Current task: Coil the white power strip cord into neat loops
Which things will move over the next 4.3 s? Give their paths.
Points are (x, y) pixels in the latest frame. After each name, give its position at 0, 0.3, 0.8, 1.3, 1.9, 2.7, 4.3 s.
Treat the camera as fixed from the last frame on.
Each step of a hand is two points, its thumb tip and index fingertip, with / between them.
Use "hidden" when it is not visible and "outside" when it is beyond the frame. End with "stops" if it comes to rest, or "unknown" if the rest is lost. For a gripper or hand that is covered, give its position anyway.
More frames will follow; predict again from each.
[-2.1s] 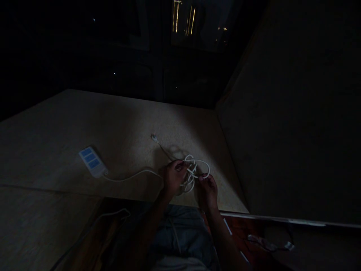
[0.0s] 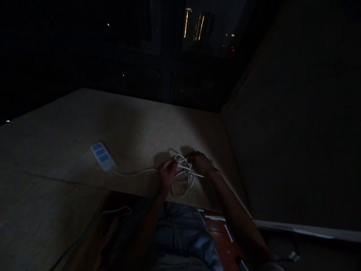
white power strip with cord: (183, 169) (183, 169) (188, 175) (184, 174) (171, 159) (172, 159) (173, 165)
left hand: (177, 161)/(176, 164) (177, 160)/(174, 164) (181, 171)/(181, 166) (172, 172)/(172, 171) (157, 158)/(156, 154) (174, 169)/(174, 166) (158, 166)/(163, 171)
right hand: (191, 161)/(184, 160) (196, 152)/(194, 152) (213, 157)/(214, 157) (212, 161)/(214, 154) (220, 169)/(217, 165) (190, 157)/(185, 151) (196, 161)/(202, 156)

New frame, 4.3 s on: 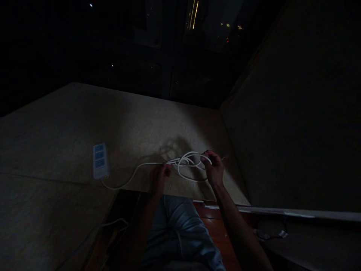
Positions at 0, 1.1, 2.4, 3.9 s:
white power strip with cord: (179, 162) (184, 184) (175, 159) (174, 156)
left hand: (166, 163)/(169, 168) (178, 188)/(180, 183) (162, 165)/(165, 161) (185, 170)/(180, 172)

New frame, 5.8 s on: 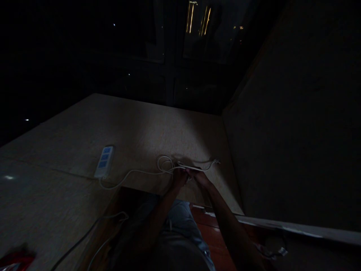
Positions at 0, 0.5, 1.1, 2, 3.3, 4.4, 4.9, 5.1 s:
white power strip with cord: (169, 169) (170, 169) (175, 167) (159, 169) (159, 167) (159, 163) stops
left hand: (188, 171)/(188, 173) (186, 169)/(185, 172) (178, 173)/(180, 173) (135, 165)/(135, 166) (137, 148)/(138, 143) (139, 164)/(129, 153) (146, 175)/(141, 166) (142, 169)/(143, 167)
right hand: (186, 170)/(190, 176) (187, 173)/(182, 171) (194, 158)/(190, 157) (197, 164)/(195, 165) (198, 166)/(197, 165) (194, 172)/(202, 164) (182, 184)/(189, 177) (179, 186)/(183, 179)

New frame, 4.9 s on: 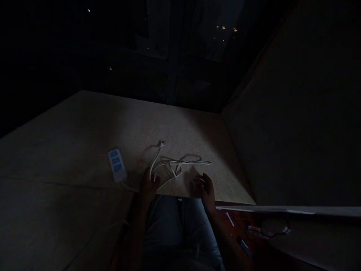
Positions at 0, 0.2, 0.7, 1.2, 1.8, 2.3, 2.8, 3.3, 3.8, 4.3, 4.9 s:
white power strip with cord: (171, 165) (172, 165) (185, 163) (194, 161) (198, 164) (194, 161) (194, 161) (192, 151) (179, 148) (180, 154) (186, 157)
left hand: (161, 177)/(153, 168) (159, 171)/(156, 169) (169, 170)/(167, 160) (204, 193)/(211, 182) (202, 197)/(205, 187) (186, 165)/(185, 156) (184, 161)/(184, 159) (170, 148)/(168, 147) (149, 143)/(147, 145) (159, 149)/(155, 143) (180, 170)/(183, 161)
right hand: (200, 182)/(203, 175) (199, 185)/(199, 177) (188, 195)/(183, 189) (196, 199)/(186, 193) (217, 205)/(206, 190) (222, 187)/(216, 187) (233, 182)/(230, 178) (257, 172)/(255, 172) (264, 167)/(263, 167) (244, 163)/(238, 161) (231, 169)/(229, 161)

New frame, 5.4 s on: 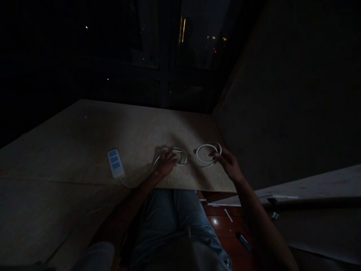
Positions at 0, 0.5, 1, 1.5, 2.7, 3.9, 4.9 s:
white power strip with cord: (178, 153) (177, 155) (182, 163) (184, 163) (188, 167) (188, 160) (183, 160)
left hand: (175, 164)/(177, 163) (180, 167)/(180, 167) (186, 173)/(184, 173) (183, 174)/(186, 170) (185, 171)/(188, 170) (190, 172)/(188, 166) (181, 179)/(180, 177)
right hand: (215, 154)/(212, 150) (218, 148)/(214, 150) (208, 149)/(208, 153) (204, 156)/(200, 151) (197, 160)/(194, 163) (203, 150)/(194, 153) (204, 154)/(202, 154)

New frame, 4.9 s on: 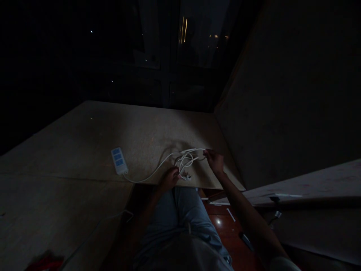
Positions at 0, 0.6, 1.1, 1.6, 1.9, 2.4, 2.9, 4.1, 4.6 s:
white power strip with cord: (183, 157) (177, 158) (171, 163) (177, 159) (175, 158) (175, 160) (182, 158) (194, 151) (198, 152)
left hand: (181, 176)/(180, 174) (162, 172)/(162, 171) (139, 172)/(137, 169) (151, 155)/(149, 149) (168, 157)/(168, 151) (190, 176)/(193, 169) (155, 168)/(155, 165) (165, 164)/(165, 161) (198, 175)/(197, 164)
right hand: (204, 151)/(202, 152) (213, 148)/(212, 149) (221, 149)/(220, 155) unknown

